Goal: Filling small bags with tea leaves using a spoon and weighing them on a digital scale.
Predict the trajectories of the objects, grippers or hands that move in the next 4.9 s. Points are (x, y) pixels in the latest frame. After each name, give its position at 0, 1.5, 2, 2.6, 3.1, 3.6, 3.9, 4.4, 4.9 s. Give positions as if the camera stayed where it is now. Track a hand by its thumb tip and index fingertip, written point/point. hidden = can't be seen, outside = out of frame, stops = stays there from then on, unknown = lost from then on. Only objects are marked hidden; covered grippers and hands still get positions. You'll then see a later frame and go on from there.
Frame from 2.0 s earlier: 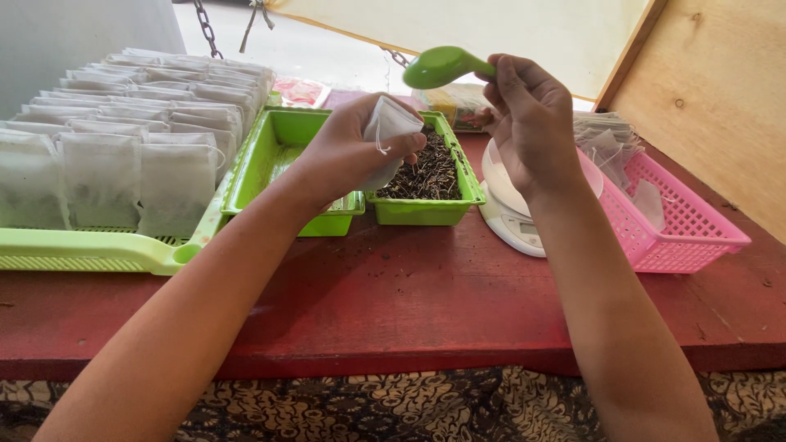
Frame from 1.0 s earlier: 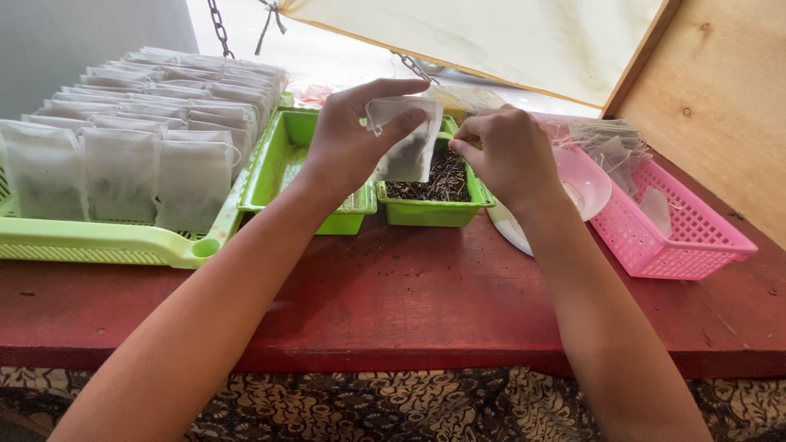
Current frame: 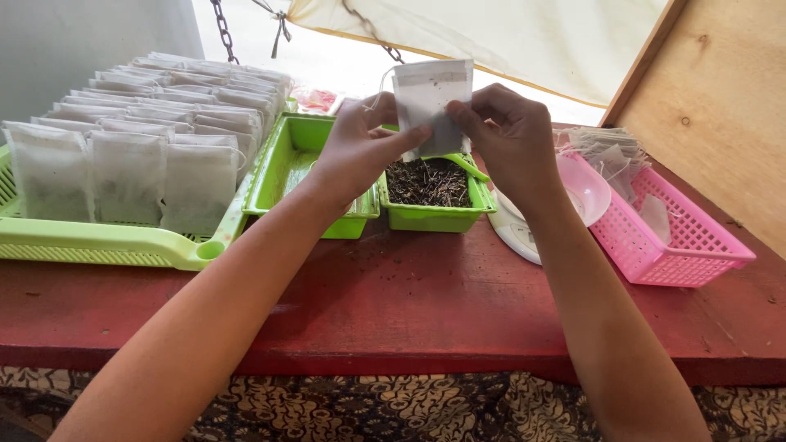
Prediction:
white drawstring tea bag: (434, 108) (427, 97) (431, 103) (444, 87) (436, 83) (433, 88) (421, 82) (434, 71) (439, 100)
right hand: (449, 105)/(455, 118) (432, 115)/(431, 116) (437, 122)/(435, 118) (440, 116)/(462, 119) (436, 119)/(437, 144) (442, 110)/(449, 142) (430, 121)/(430, 147) (452, 111)/(446, 129) (428, 129)/(437, 120)

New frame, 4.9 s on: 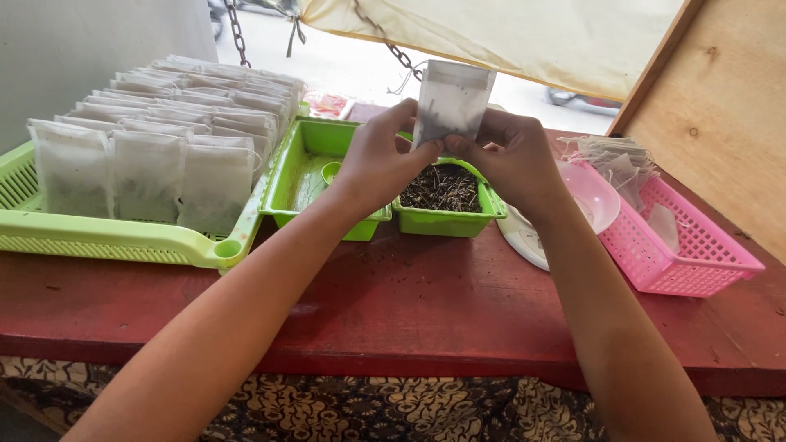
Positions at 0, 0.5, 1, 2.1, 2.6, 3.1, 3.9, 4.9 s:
white drawstring tea bag: (452, 107) (445, 113) (454, 120) (452, 129) (465, 116) (433, 122) (534, 148) (569, 185)
left hand: (438, 142)/(435, 124) (431, 130)/(433, 126) (435, 137)/(436, 126) (427, 130)/(433, 129) (463, 144)/(437, 109) (434, 125)/(428, 101) (491, 167)/(486, 156) (538, 168)/(540, 165)
right hand: (441, 135)/(449, 126) (442, 131)/(451, 125) (444, 132)/(452, 124) (444, 139)/(447, 122) (456, 118)/(461, 132) (463, 122)/(470, 114) (536, 162)/(548, 159) (590, 169)/(586, 193)

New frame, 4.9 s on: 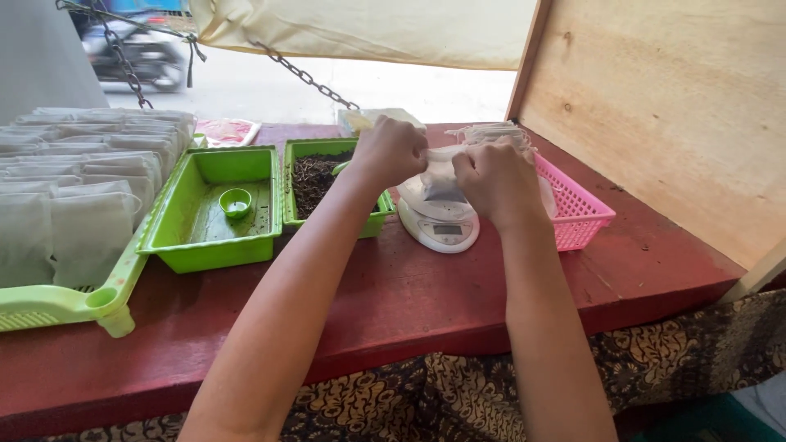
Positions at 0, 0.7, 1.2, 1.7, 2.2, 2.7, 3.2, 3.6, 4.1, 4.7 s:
left hand: (424, 161)/(427, 158) (404, 137)/(386, 171) (402, 141)/(386, 176) (411, 149)/(390, 179) (409, 144)/(394, 148) (409, 150)/(393, 145) (410, 149)/(393, 141) (409, 148)/(394, 143) (410, 150)/(394, 146) (408, 151)/(391, 153)
right hand: (455, 156)/(463, 177) (481, 123)/(488, 138) (472, 119)/(459, 153) (488, 114)/(462, 152) (491, 118)/(464, 154) (490, 119)/(463, 154) (490, 116)/(460, 154) (484, 113)/(462, 156) (482, 118)/(468, 155) (478, 118)/(460, 158)

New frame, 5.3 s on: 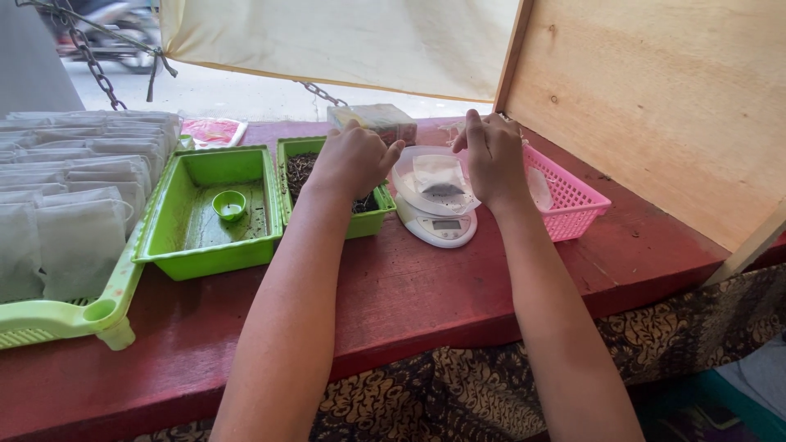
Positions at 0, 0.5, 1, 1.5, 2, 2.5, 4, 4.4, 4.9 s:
white drawstring tea bag: (438, 176) (438, 176) (438, 176) (438, 176) (438, 176) (438, 176) (438, 176) (444, 176) (441, 131)
left hand: (404, 145)/(381, 168) (404, 142)/(378, 172) (403, 141)/(374, 174) (402, 143)/(376, 175) (406, 145)/(380, 170) (405, 144)/(379, 172) (421, 142)/(418, 156) (438, 156)/(420, 183) (425, 153)/(413, 124)
right hand: (471, 112)/(451, 150) (472, 113)/(453, 150) (470, 111)/(451, 150) (467, 109)/(446, 152) (469, 108)/(446, 151) (470, 108)/(447, 151) (454, 155)/(465, 165) (452, 174)/(460, 175) (462, 127)/(462, 127)

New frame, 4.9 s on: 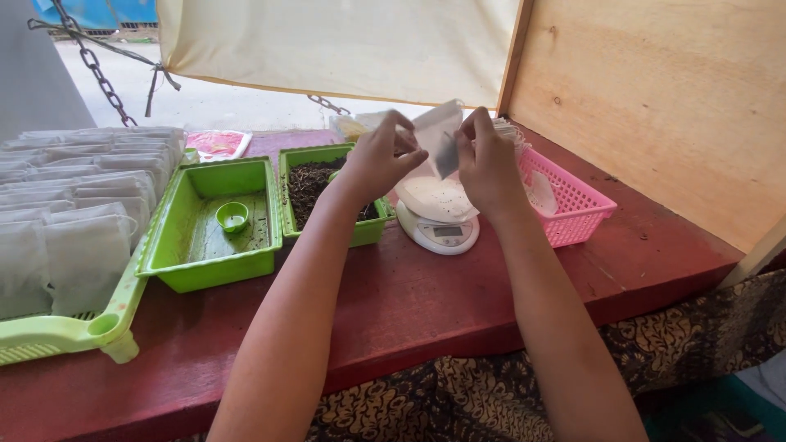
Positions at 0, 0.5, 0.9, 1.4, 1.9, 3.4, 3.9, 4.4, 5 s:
white drawstring tea bag: (441, 138) (417, 108) (331, 149) (114, 206) (43, 259) (65, 266) (76, 264) stops
left hand: (427, 159)/(415, 131) (398, 109)/(398, 114) (331, 151)/(325, 132) (102, 194)/(94, 188) (58, 268)/(61, 228) (50, 298)/(55, 241) (10, 221)/outside (427, 195)/(427, 167) (511, 167)/(503, 167)
right hand: (463, 132)/(463, 133) (430, 129)/(466, 95) (350, 154)/(358, 131) (152, 176)/(144, 168) (85, 254)/(20, 219) (289, 117)/(315, 114) (356, 158)/(364, 154) (523, 142)/(533, 160) (526, 200)/(511, 200)

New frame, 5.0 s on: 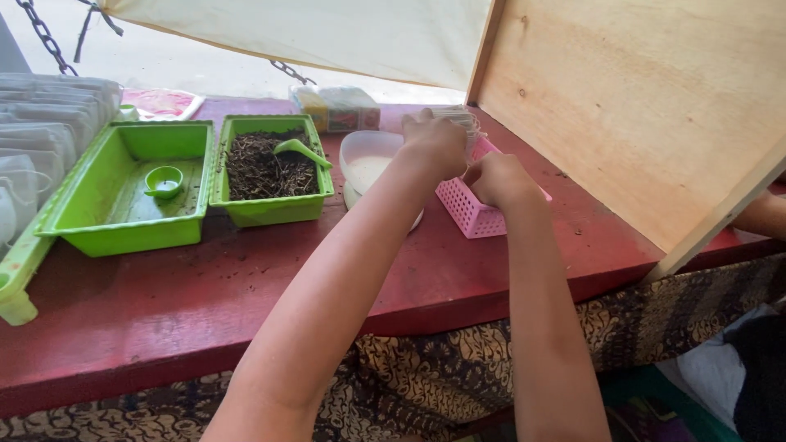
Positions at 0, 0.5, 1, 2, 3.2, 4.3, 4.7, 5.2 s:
green plastic spoon: (303, 150) (303, 150) (303, 150) (303, 150) (303, 150) (303, 150) (293, 130) hidden
white drawstring tea bag: hidden (476, 140) (357, 80) (223, 120) (245, 134) (222, 126) (216, 122) (211, 118)
left hand: (463, 153)/(457, 153) (480, 151)/(481, 129) (345, 78)/(346, 76) (235, 129)/(223, 109) (259, 177)/(241, 107) (230, 143)/(215, 114) (222, 142)/(211, 111) (218, 138)/(205, 105)
right hand: (475, 187)/(462, 186) (491, 146)/(485, 139) (395, 82)/(412, 49) (232, 127)/(259, 102) (257, 129)/(244, 113) (296, 158)/(307, 154) (301, 129)/(302, 124) (267, 116)/(269, 118)

